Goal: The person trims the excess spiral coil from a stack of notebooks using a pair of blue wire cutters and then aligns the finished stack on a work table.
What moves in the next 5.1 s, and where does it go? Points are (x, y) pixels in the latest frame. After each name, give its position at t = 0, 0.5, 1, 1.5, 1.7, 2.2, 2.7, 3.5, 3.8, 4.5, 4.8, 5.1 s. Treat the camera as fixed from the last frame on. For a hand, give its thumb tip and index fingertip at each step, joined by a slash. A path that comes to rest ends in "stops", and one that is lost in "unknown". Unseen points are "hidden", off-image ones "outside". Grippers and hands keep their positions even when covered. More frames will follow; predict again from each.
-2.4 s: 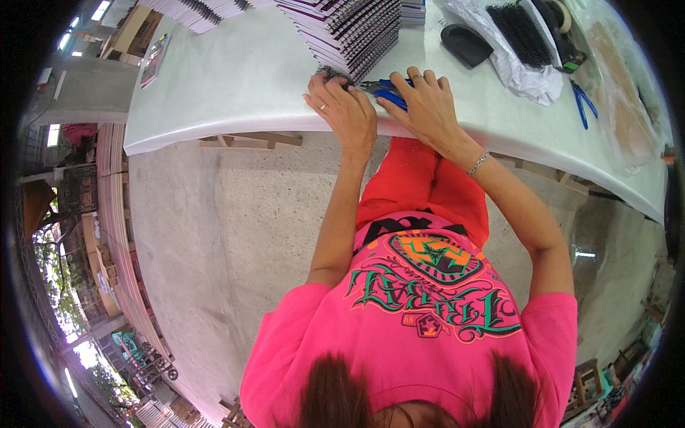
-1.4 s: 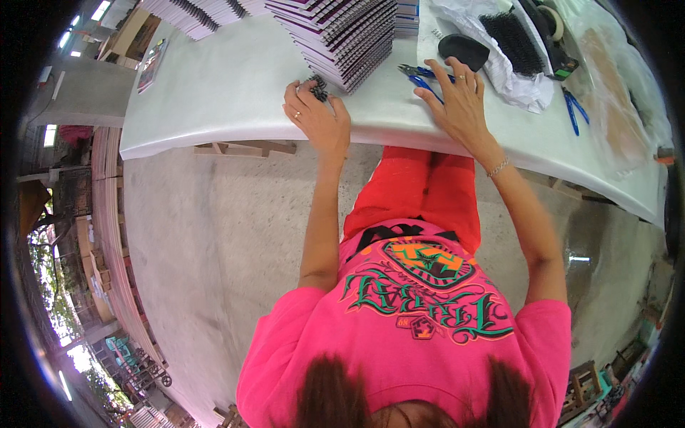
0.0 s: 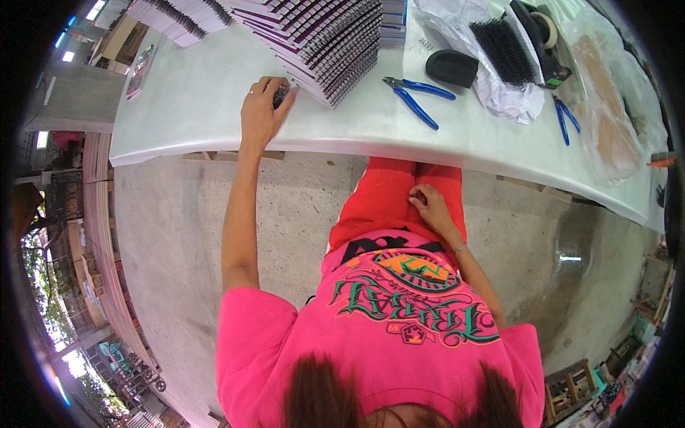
blue-handled wire cutters: (412, 94) (412, 94) (412, 94) (412, 94) (412, 94) (412, 94) (412, 94) (447, 55) (365, 20) (323, 31) (314, 41) (332, 32)
bunch of black coil offcuts: (280, 95) (245, 85) (376, 166) (424, 195) (435, 191) (627, 108) hidden hidden hidden hidden hidden hidden
stack of purple spiral notebooks: (321, 43) (321, 43) (321, 43) (321, 43) (321, 43) (321, 43) (321, 43) outside outside outside stops
left hand: (294, 92)/(285, 85) (256, 71)/(255, 74) (392, 152)/(388, 147) (440, 187)/(442, 175) (452, 185)/(455, 174) (412, 171)/(413, 169) (277, 118)/(275, 114) outside stops
right hand: (409, 200)/(411, 193) (410, 186)/(398, 188) (390, 159)/(366, 162) (429, 159)/(416, 155) (440, 154)/(425, 148) (642, 113)/(636, 90) (567, 36)/(560, 25) (438, 72)/(450, 54) (359, 51)/(381, 1) (320, 60)/(341, 3) (331, 34)/(311, 52) (326, 61)/(345, 19)

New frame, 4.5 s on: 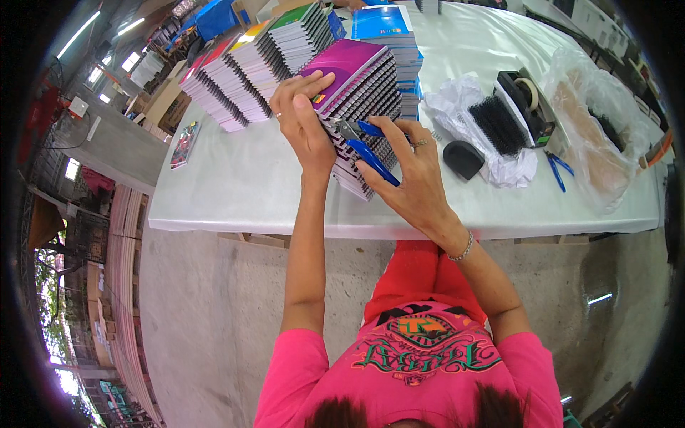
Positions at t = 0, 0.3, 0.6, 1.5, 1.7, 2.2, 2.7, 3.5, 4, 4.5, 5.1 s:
blue-handled wire cutters: (364, 142) (360, 152) (371, 144) (372, 147) (370, 148) (375, 150) (370, 157) (376, 161) (376, 166) (371, 180) (374, 182)
stack of purple spiral notebooks: (358, 107) (356, 106) (357, 107) (358, 107) (360, 108) (361, 110) (362, 111) (360, 120) (363, 126) (364, 131) (367, 133)
left hand: (299, 97)/(329, 75) (299, 98)/(330, 76) (301, 97)/(330, 75) (296, 96)/(327, 75) (297, 96)/(328, 74) (296, 97)/(327, 75) (296, 97)/(326, 74) (294, 98)/(323, 73) (297, 98)/(323, 72) (290, 97)/(315, 75) (286, 95)/(313, 74)
right hand: (363, 165)/(375, 121) (373, 148)/(357, 159) (370, 167)/(378, 132) (368, 169)/(381, 132) (366, 170)/(382, 131) (372, 173)/(386, 134) (369, 175)/(369, 166) (373, 181)/(387, 146) (372, 183)/(383, 155) (373, 182)/(368, 180) (374, 195)/(369, 186)

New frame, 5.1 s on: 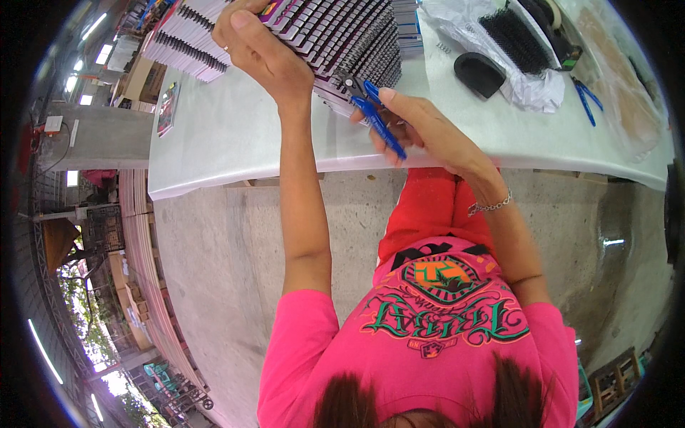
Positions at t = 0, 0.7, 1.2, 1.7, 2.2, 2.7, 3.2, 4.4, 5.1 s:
blue-handled wire cutters: (370, 105) (368, 100) (365, 104) (374, 104) (383, 103) (376, 114) (377, 117) (384, 116) (390, 120)
stack of purple spiral notebooks: (345, 41) (346, 49) (352, 56) (353, 58) (353, 59) (352, 59) (353, 61) (353, 68) (353, 70)
right hand: (371, 121)/(366, 111) (373, 112)/(366, 113) (365, 125)/(364, 101) (369, 122)/(381, 85) (376, 119)/(384, 90) (373, 121)/(377, 99) (378, 122)/(374, 111) (379, 132)/(388, 100) (383, 133)/(392, 102)

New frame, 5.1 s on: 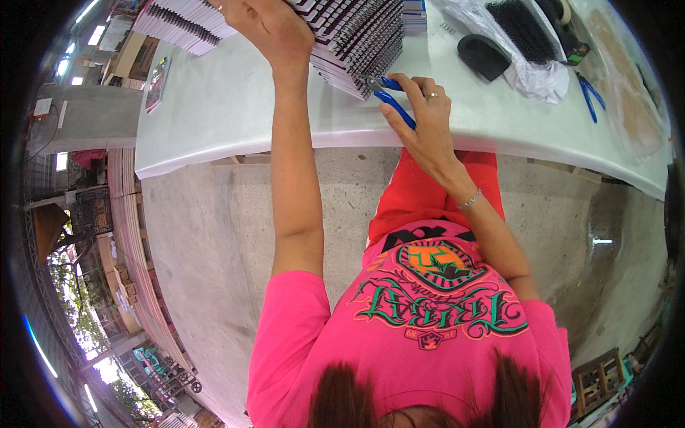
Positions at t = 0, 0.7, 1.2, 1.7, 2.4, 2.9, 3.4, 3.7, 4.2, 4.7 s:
blue-handled wire cutters: (389, 94) (393, 93) (391, 96) (382, 98) (387, 98) (383, 111) (391, 98) stops
stack of purple spiral notebooks: (354, 37) (353, 38) (353, 40) (354, 42) (353, 47) stops
right hand: (381, 108)/(392, 76) (383, 107)/(394, 77) (381, 106)/(387, 93) (376, 113)/(386, 86) (379, 113)/(390, 83) (380, 104)/(384, 102) (386, 111)/(397, 84) (383, 114)/(396, 84) (383, 105)/(387, 109) (381, 114)/(393, 87)

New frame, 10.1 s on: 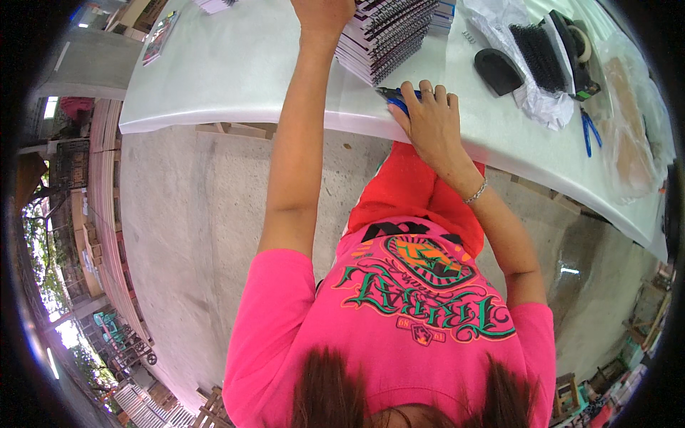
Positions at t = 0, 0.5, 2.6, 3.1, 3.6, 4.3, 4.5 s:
blue-handled wire cutters: (395, 96) (395, 94) (486, 92) stops
stack of purple spiral notebooks: (385, 34) (389, 35) outside outside outside outside outside
right hand: (392, 107)/(407, 92) (392, 104)/(406, 91) (381, 77)/(424, 36) (389, 74)/(411, 33) (391, 68)/(416, 33) (395, 68)/(416, 35) (391, 70)/(410, 35)

